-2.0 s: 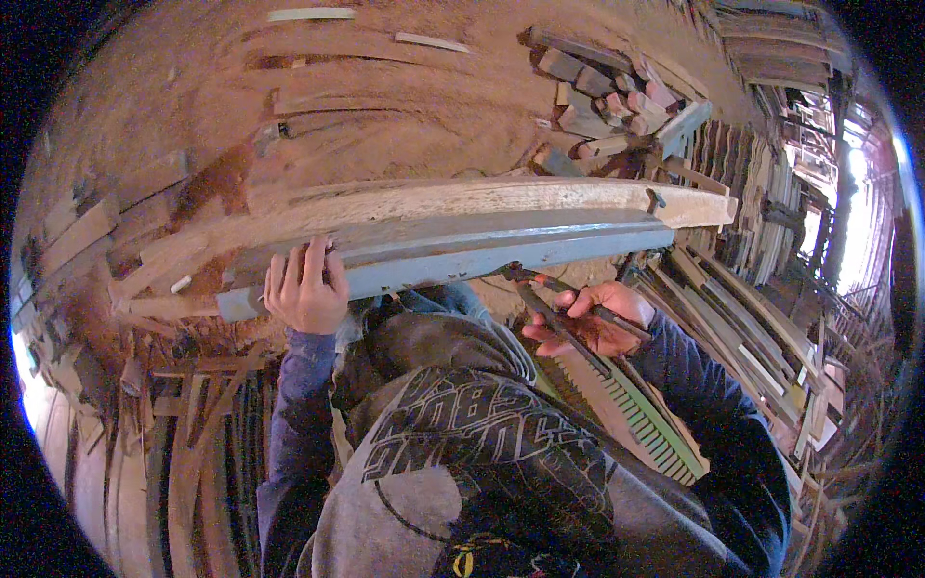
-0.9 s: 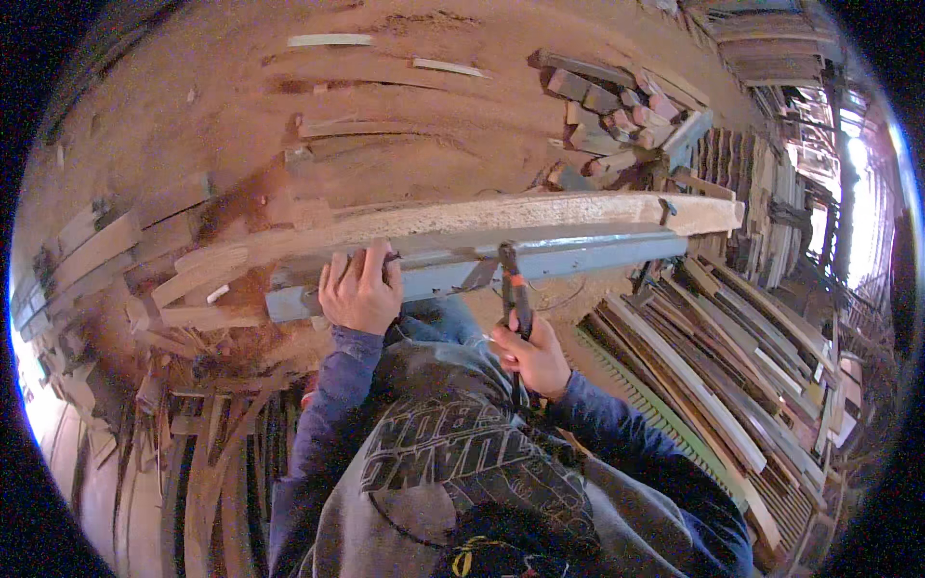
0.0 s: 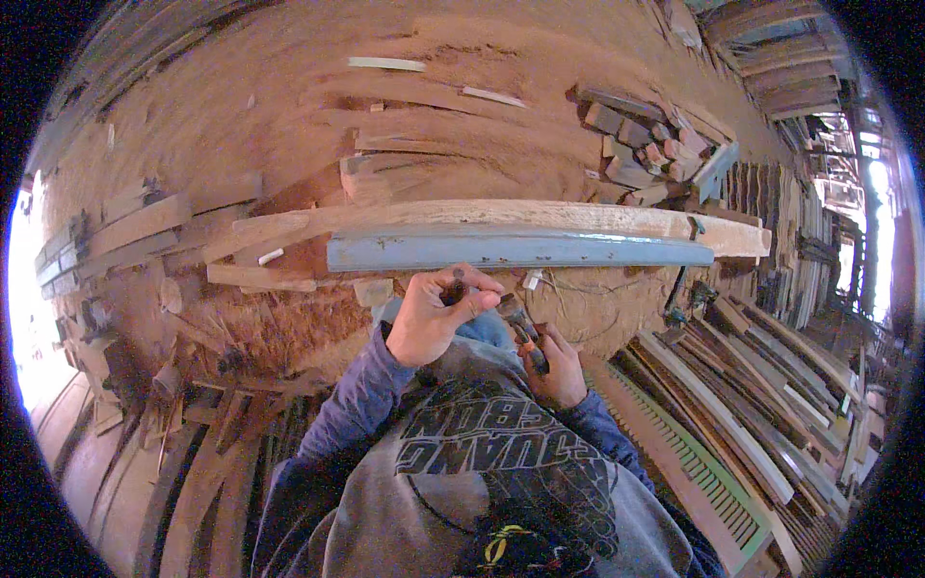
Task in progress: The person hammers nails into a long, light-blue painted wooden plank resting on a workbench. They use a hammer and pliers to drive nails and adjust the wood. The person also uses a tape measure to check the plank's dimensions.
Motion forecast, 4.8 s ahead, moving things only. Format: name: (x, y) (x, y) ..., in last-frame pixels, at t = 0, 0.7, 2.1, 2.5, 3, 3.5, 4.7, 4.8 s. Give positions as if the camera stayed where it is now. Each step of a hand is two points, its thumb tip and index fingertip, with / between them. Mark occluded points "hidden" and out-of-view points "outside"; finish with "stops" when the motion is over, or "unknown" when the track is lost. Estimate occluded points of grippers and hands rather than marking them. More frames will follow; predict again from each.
black pincer pliers with orange bands: (526, 338) (489, 322) (531, 316) (535, 315) (545, 330) (580, 328) (693, 275) (704, 267)
long light-blue wooden plank: (523, 250) (523, 250) (523, 250) (523, 250) (523, 250) (543, 250) stops
bunch of dark bent nails: (460, 286) (403, 342) (372, 343) hidden hidden hidden hidden hidden
left hand: (495, 299)/(496, 296) (418, 340)/(414, 334) (377, 345)/(370, 344) (314, 248)/(301, 244) (389, 235)/(381, 224) (563, 271)/(578, 256) (569, 277)/(566, 242) (573, 274)/(573, 241)
right hand: (524, 351)/(526, 338) (517, 340)/(495, 325) (556, 334)/(546, 317) (554, 342)/(548, 328) (549, 361)/(550, 348) (578, 364)/(577, 352) (695, 260)/(705, 263) (693, 256)/(701, 267)

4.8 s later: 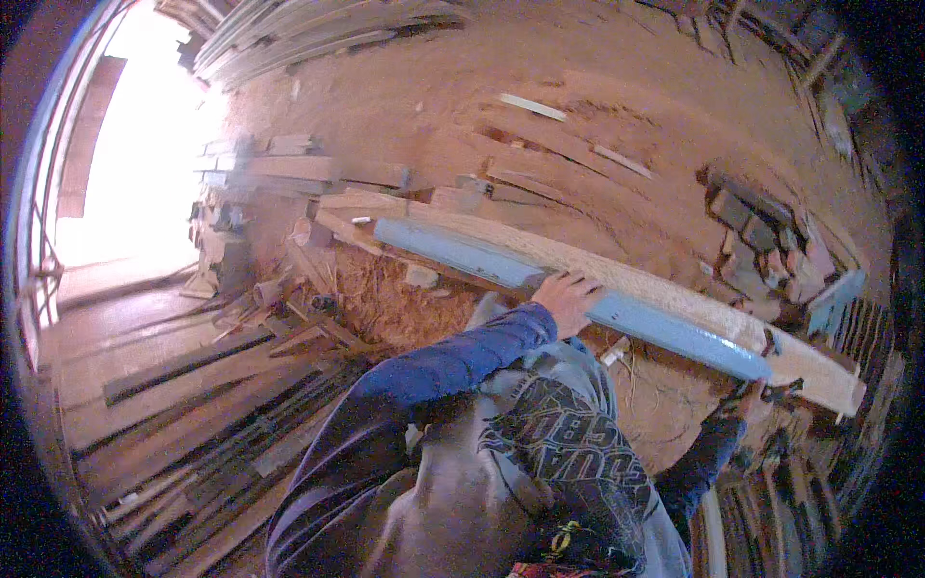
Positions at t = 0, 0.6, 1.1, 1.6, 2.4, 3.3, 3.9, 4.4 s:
black pincer pliers with orange bands: (772, 393) (783, 381) (767, 396) hidden hidden (624, 360) (592, 356) hidden
long light-blue wooden plank: (578, 298) (571, 280) (571, 280) (558, 275) (521, 251) (520, 164) stops
bunch of dark bent nails: hidden hidden hidden hidden hidden (432, 430) (481, 511) hidden
left hand: (591, 322)/(603, 290) (394, 247)/(385, 241) (402, 247)/(392, 233) (364, 231)/(355, 215) (355, 318)/(353, 321) (418, 426)/(419, 424) (466, 491)/(468, 489) (481, 508)/(483, 506)
right hand: (763, 375)/(769, 393) (773, 361)/(785, 374) (748, 367)/(779, 369) (694, 357)/(727, 342) (721, 354)/(743, 333) (613, 373)/(614, 332) (621, 390)/(621, 369) (607, 415)/(601, 395)

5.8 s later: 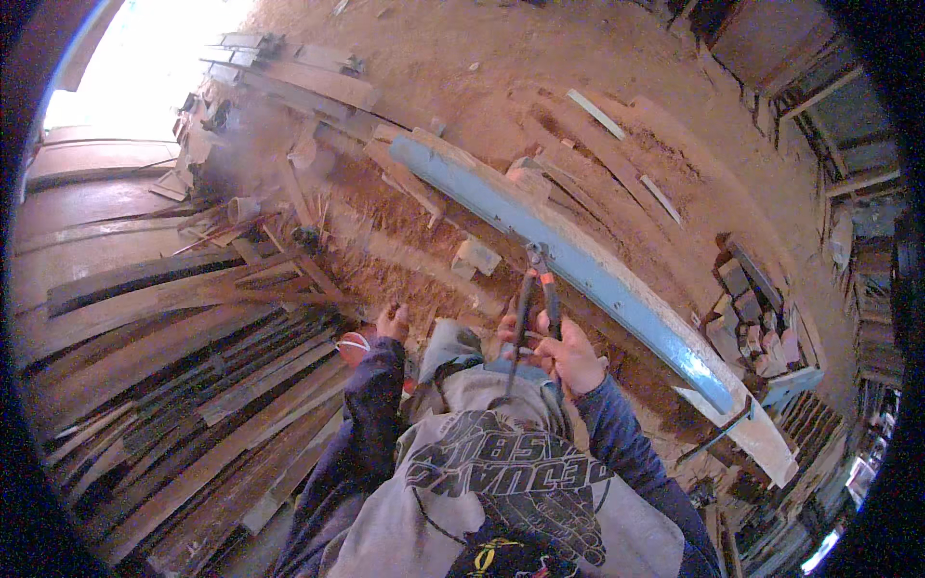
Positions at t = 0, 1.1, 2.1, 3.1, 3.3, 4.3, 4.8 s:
black pincer pliers with orange bands: (536, 296) (500, 268) (491, 238) (533, 313) (521, 320) (521, 308) (524, 296)
long light-blue wooden plank: (575, 269) (546, 263) (534, 253) (524, 243) (524, 243) (520, 250) (518, 254)
bunch of dark bent nails: (393, 305) (434, 139) (426, 141) (409, 155) (457, 235) (472, 192) (475, 202)
left hand: (404, 304)/(403, 307) (436, 150)/(430, 140) (428, 150)/(424, 142) (421, 151)/(419, 142) (454, 232)/(474, 222) (461, 187)/(468, 166) (461, 195)/(469, 172)
right hand: (537, 349)/(539, 328) (488, 291)/(495, 287) (475, 255)/(489, 242) (516, 335)/(530, 324) (510, 344)/(515, 336) (506, 340)/(513, 317) (508, 304)/(511, 301)

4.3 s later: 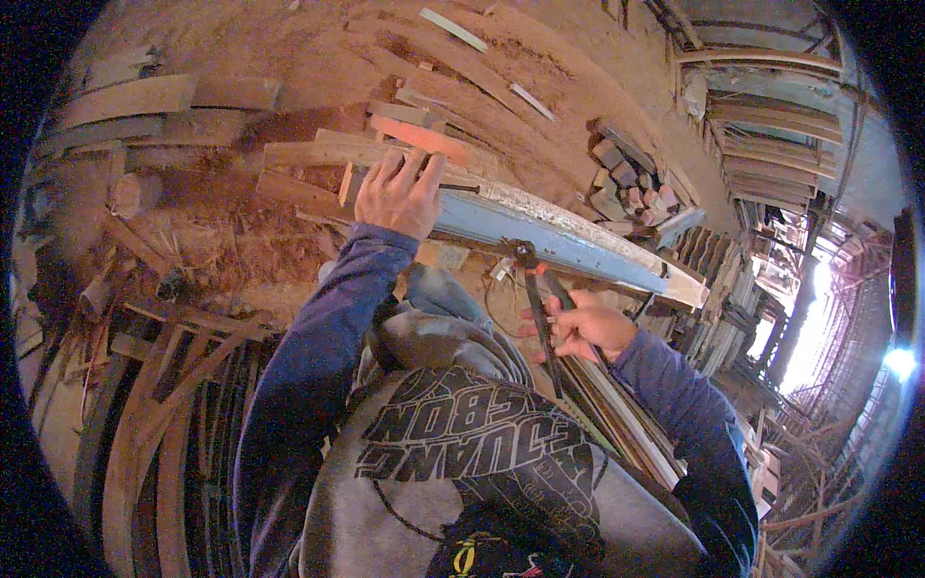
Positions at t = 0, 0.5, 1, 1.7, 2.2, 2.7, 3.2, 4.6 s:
black pincer pliers with orange bands: (545, 292) (553, 285) (554, 289) (516, 322) (547, 303) (572, 302) (591, 287) (546, 329)
long light-blue wooden plank: (513, 231) (512, 236) (516, 240) (537, 249) (526, 241) (514, 239) (508, 239) (514, 245)
bunch of dark bent nails: (451, 186) (457, 197) (431, 191) (488, 299) (444, 177) (474, 199) (474, 205) (426, 219)
left hand: (428, 181)/(437, 155) (429, 190)/(438, 161) (407, 182)/(414, 157) (475, 297)/(503, 291) (428, 195)/(438, 179) (450, 199)/(461, 175) (450, 205)/(456, 180) (442, 218)/(457, 205)
right hand: (553, 329)/(536, 300) (541, 298)/(542, 293) (570, 324)/(546, 285) (522, 363)/(533, 349) (548, 343)/(539, 316) (579, 321)/(571, 305) (581, 291)/(572, 283) (552, 363)/(562, 351)

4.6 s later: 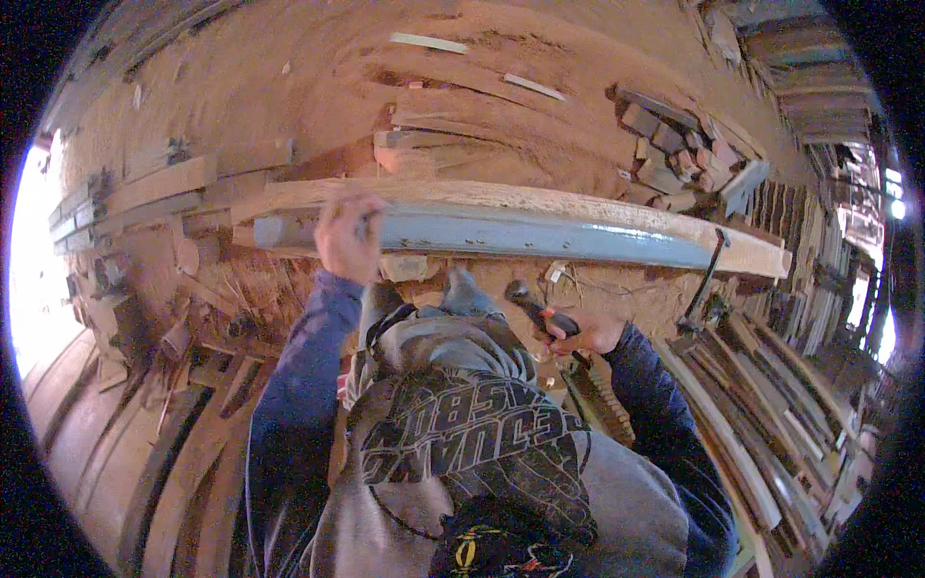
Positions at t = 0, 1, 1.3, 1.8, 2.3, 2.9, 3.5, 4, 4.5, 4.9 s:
black pincer pliers with orange bands: (543, 314) (515, 324) (531, 291) (543, 288) (532, 276) (533, 276) (527, 276) (525, 268) (535, 267) (579, 256)
long light-blue wooden plank: (494, 234) (494, 234) (492, 223) (493, 224) (489, 226) (484, 231) (481, 225) (477, 228) stops
bunch of dark bent nails: (364, 225) (449, 300) (373, 157) (387, 155) (391, 158) (381, 161) (378, 154) (371, 158) (363, 156) (361, 156)
left hand: (382, 221)/(387, 206) (436, 300)/(448, 287) (359, 179)/(356, 166) (377, 176)/(372, 153) (378, 180)/(374, 160) (368, 183)/(363, 160) (365, 176)/(359, 156) (359, 179)/(352, 158) (350, 174)/(343, 162) (345, 176)/(339, 159)
right hand: (555, 350)/(565, 336) (541, 363)/(529, 351) (543, 338)/(525, 305) (555, 328)/(552, 314) (558, 300)/(544, 285) (554, 295)/(537, 288) (546, 286)/(533, 286) (537, 299)/(551, 281) (563, 308)/(561, 280) (600, 314)/(598, 291)

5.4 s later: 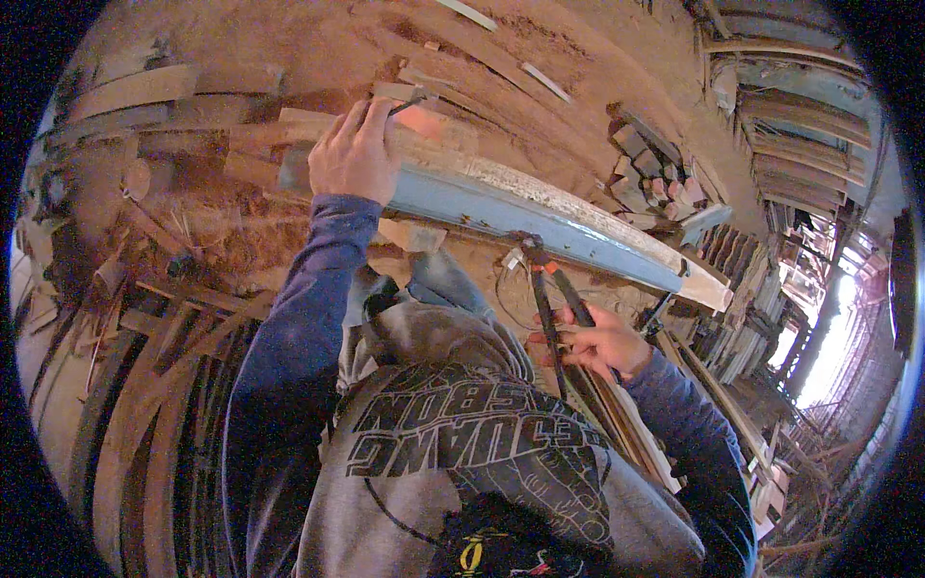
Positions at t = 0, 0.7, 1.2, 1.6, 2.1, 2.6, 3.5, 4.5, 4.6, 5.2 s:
black pincer pliers with orange bands: (554, 289) (566, 277) (564, 264) (567, 271) (569, 273) (566, 253) (540, 291) (499, 325) (494, 316) (495, 297)
long light-blue wooden plank: (494, 217) (490, 213) (506, 215) (523, 221) (537, 225) (526, 224) (445, 345) stops
bunch of dark bent nails: (406, 104) (431, 113) (411, 105) (397, 106) (403, 104) (411, 104) (468, 226) (402, 312) (380, 316) hidden
left hand: (390, 121)/(383, 105) (409, 131)/(410, 108) (396, 119)/(389, 105) (387, 118)/(380, 104) (393, 117)/(385, 105) (398, 114)/(394, 100) (474, 224)/(472, 213) (406, 321)/(397, 314) (384, 318)/(383, 314) (374, 344)/(377, 346)
right hand: (569, 343)/(556, 321) (572, 303)/(573, 293) (570, 290)/(564, 271) (589, 304)/(590, 287) (578, 315)/(573, 297) (586, 289)/(588, 275) (546, 318)/(545, 306) (530, 346)/(505, 330) (529, 336)/(503, 321) (521, 320)/(505, 305)

